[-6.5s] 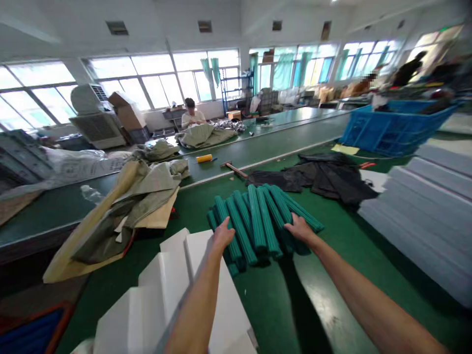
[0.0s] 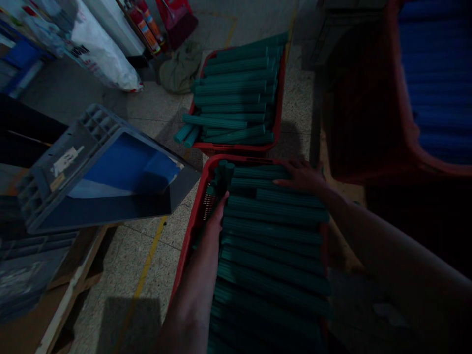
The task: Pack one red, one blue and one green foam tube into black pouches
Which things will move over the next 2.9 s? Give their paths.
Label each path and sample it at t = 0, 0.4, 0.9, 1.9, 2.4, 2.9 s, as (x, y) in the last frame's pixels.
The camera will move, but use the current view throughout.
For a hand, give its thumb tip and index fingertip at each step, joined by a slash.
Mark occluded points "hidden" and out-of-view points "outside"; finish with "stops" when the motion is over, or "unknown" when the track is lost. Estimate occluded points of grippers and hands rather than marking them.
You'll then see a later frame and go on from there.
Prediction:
bunch of green foam tubes: (273, 201) (275, 204) (277, 219) (265, 330) hidden hidden
right hand: (275, 180)/(279, 163) (273, 187)/(290, 170) (289, 206)/(297, 194) outside unknown

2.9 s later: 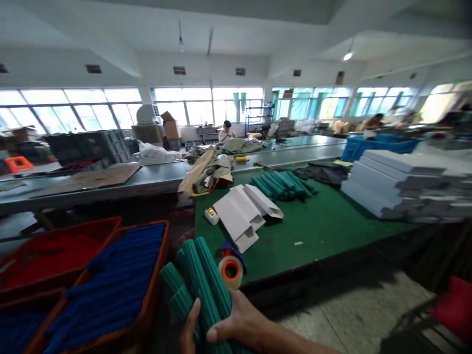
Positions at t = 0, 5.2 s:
left hand: (214, 290)/(211, 283) (98, 352)/outside

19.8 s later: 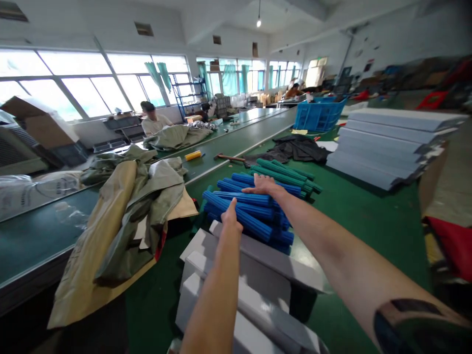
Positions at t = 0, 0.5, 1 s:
large bunch of blue foam tubes: (240, 208) (242, 212) (236, 231)
right hand: (242, 191)/(254, 177) (247, 207)/(255, 189) (256, 231)/(267, 212)

